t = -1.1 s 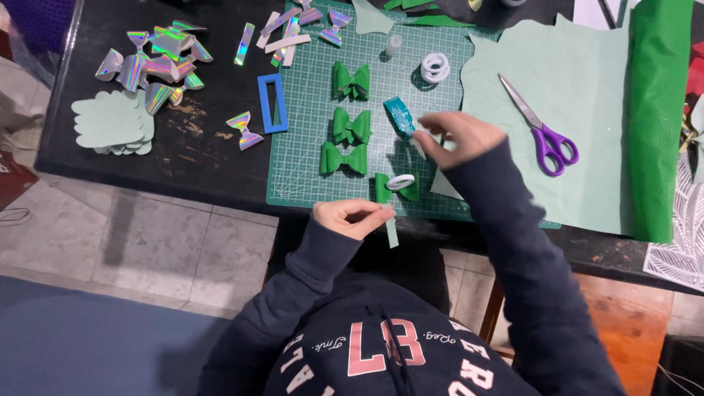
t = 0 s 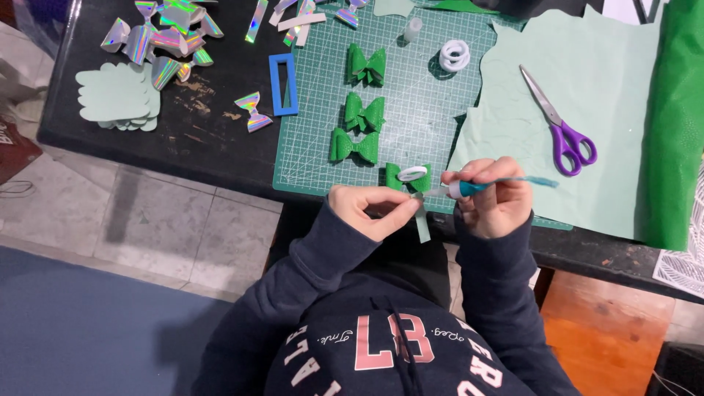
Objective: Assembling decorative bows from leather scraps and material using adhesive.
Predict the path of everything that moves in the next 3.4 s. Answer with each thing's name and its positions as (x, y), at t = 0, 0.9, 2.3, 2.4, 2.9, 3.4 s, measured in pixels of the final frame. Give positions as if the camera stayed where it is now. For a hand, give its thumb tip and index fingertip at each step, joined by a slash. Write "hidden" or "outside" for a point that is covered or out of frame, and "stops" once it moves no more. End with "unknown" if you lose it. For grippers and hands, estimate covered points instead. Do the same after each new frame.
teal glue tube: (487, 186) (483, 200) (465, 116) (436, 104) (417, 117) (417, 117)
small green leather strip with pale backing: (421, 220) (424, 226) (416, 209) (412, 202) (418, 195) (450, 176)
left hand: (413, 203)/(411, 203) (416, 210)/(416, 206) (410, 202)/(413, 191) (404, 195)/(409, 185) (413, 190)/(422, 180) (406, 194)/(412, 151)
right hand: (485, 180)/(481, 178) (480, 199)/(482, 190) (470, 115)/(479, 109) (443, 109)/(449, 95) (438, 182)/(426, 179) (458, 191)/(464, 182)

